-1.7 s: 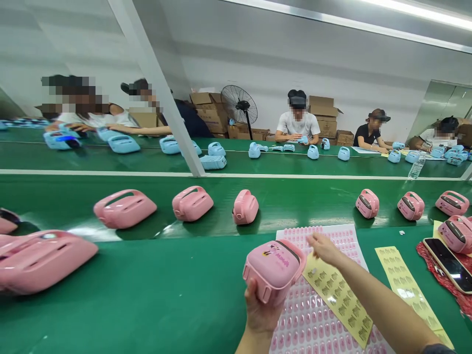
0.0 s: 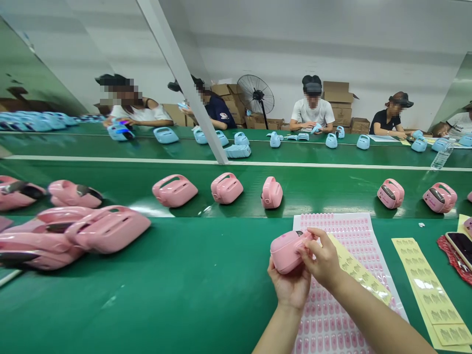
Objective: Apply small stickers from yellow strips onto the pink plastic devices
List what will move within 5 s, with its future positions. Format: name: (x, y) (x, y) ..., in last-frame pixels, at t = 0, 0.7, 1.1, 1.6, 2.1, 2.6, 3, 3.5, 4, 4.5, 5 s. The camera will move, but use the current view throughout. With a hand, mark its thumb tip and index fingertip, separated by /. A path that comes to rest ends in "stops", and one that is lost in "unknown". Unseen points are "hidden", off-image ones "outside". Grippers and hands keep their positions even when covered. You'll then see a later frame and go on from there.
pink plastic device with handle: (290, 251) (301, 249) (327, 258) (331, 262) (331, 262) (331, 262) (332, 262) (282, 246) (300, 250) (310, 253) (311, 255)
left hand: (277, 256)/(296, 233) (288, 253)/(296, 233) (334, 279)/(315, 239) (329, 285)/(323, 244) (333, 284)/(325, 242) (332, 282)/(326, 242) (332, 285)/(328, 245) (266, 243)/(278, 229) (288, 241)/(295, 235) (299, 245)/(299, 236) (303, 247)/(299, 235)
right hand: (302, 248)/(301, 251) (334, 214)/(331, 209) (329, 216)/(330, 219) (330, 253)/(333, 254) (332, 254)/(335, 258) (337, 261)/(327, 253) (331, 252)/(332, 224) (329, 250)/(326, 250) (332, 252)/(333, 255) (328, 243)/(330, 245) (319, 252)/(322, 254)

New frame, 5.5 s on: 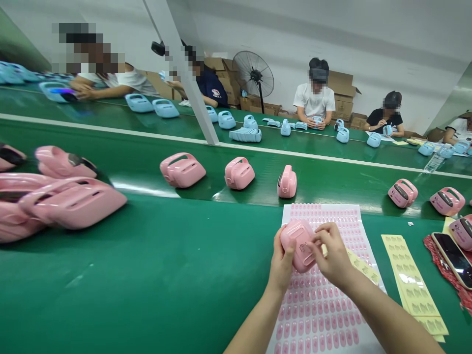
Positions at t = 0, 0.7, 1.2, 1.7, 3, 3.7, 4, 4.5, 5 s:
pink plastic device with handle: (299, 245) (310, 246) (360, 183) (374, 187) stops
pink plastic device with handle: (287, 182) (287, 182) (287, 182) (289, 176) (300, 247) (302, 247) (308, 251) (307, 252) (304, 251)
yellow sticker strip: (356, 265) (356, 265) (348, 260) (344, 278) (346, 286) stops
left hand: (291, 236)/(288, 227) (286, 238)/(299, 228) (329, 290)/(337, 264) (340, 300)/(341, 290) (266, 234)/(285, 223) (285, 233)/(293, 226) (295, 236)/(293, 226) (296, 240)/(292, 226) (299, 241)/(293, 228)
right hand: (315, 240)/(314, 245) (322, 232)/(320, 224) (362, 181)/(369, 170) (294, 182)/(305, 167) (336, 245)/(336, 247) (334, 257)/(337, 257) (334, 244)/(336, 246) (314, 248)/(317, 250) (315, 249)/(315, 254)

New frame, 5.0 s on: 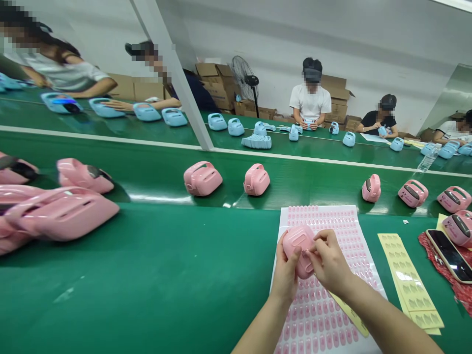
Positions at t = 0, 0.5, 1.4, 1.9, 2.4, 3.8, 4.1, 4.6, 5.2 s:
pink plastic device with handle: (300, 251) (287, 244) (275, 242) (277, 242) (277, 243) (321, 253) (322, 254) (320, 255) (328, 260)
left hand: (296, 243)/(290, 231) (266, 237)/(279, 225) (257, 247)/(276, 227) (263, 246)/(280, 226) (261, 246)/(280, 228) (319, 278)/(313, 238) (321, 276)/(314, 239) (318, 275)/(313, 240) (326, 283)/(319, 243)
right hand: (313, 250)/(313, 256) (324, 263)/(321, 259) (293, 232)/(294, 236) (289, 236)/(289, 242) (290, 245)/(285, 235) (319, 245)/(322, 247) (321, 247)/(324, 249) (326, 251)/(321, 247) (324, 239)/(323, 227)

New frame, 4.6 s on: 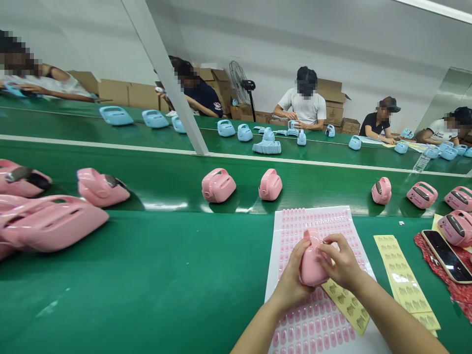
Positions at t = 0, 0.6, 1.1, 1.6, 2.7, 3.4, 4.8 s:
pink plastic device with handle: (313, 260) (323, 263) (339, 193) (362, 194) stops
pink plastic device with handle: (270, 185) (270, 185) (270, 185) (270, 185) (270, 185) (270, 185) (285, 258)
yellow sticker strip: (344, 294) (344, 294) (340, 284) (341, 277) (338, 285) (341, 288) (333, 289)
left hand: (314, 279)/(309, 244) (322, 287)/(314, 247) (308, 263)/(306, 243) (307, 269)/(314, 251) (311, 270)/(320, 254) (310, 270)/(319, 253) (258, 262)/(274, 238)
right hand: (321, 255)/(315, 251) (319, 242)/(318, 230) (346, 198)/(347, 198) (354, 214)/(355, 206) (329, 259)/(326, 265) (326, 238)/(323, 234) (315, 232)/(323, 219)

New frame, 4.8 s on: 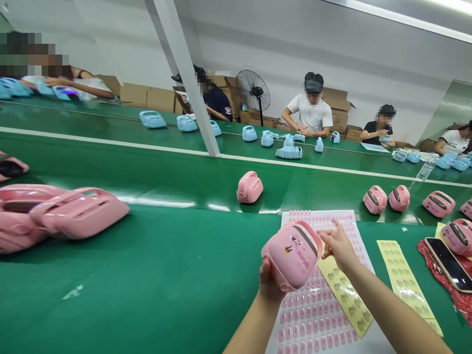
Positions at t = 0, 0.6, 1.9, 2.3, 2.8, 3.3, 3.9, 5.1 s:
pink plastic device with handle: (293, 255) (298, 255) (296, 253) (287, 248) (277, 244) (274, 244) (277, 244) (271, 247)
left hand: (267, 258)/(281, 237) (289, 243)/(286, 230) (284, 238)/(286, 233) (271, 241)/(276, 228) (253, 246)/(274, 228) (249, 249)/(274, 230) (256, 250)/(280, 230) (256, 255)/(274, 231)
right hand: (321, 232)/(328, 221) (305, 249)/(307, 252) (330, 236)/(329, 240) (346, 260)/(344, 265) (319, 226)/(316, 217) (308, 215)/(306, 217) (289, 237)/(289, 241) (304, 216)/(302, 214)

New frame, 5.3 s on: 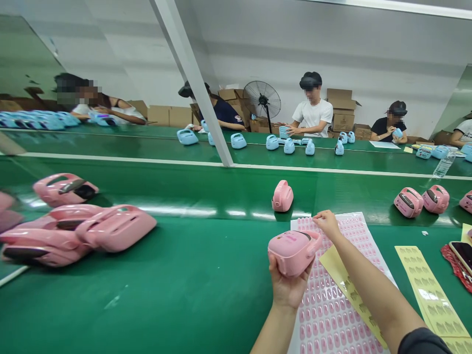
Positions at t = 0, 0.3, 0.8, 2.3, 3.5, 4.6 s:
pink plastic device with handle: (293, 252) (326, 261) (335, 267) (342, 282) (377, 195) (377, 195)
pink plastic device with handle: (282, 196) (282, 196) (282, 196) (282, 196) (294, 196) (331, 261)
yellow sticker strip: (352, 292) (352, 292) (352, 292) (352, 292) (330, 270) (364, 296)
left hand: (278, 257)/(285, 236) (332, 284)/(306, 240) (327, 283)/(320, 250) (346, 311)/(330, 253) (340, 289)/(347, 288) (317, 259)/(321, 243)
right hand: (315, 217)/(314, 219) (328, 228)/(329, 230) (333, 259)/(335, 261) (337, 251)/(338, 252) (290, 192)/(293, 188) (360, 263)/(356, 263)

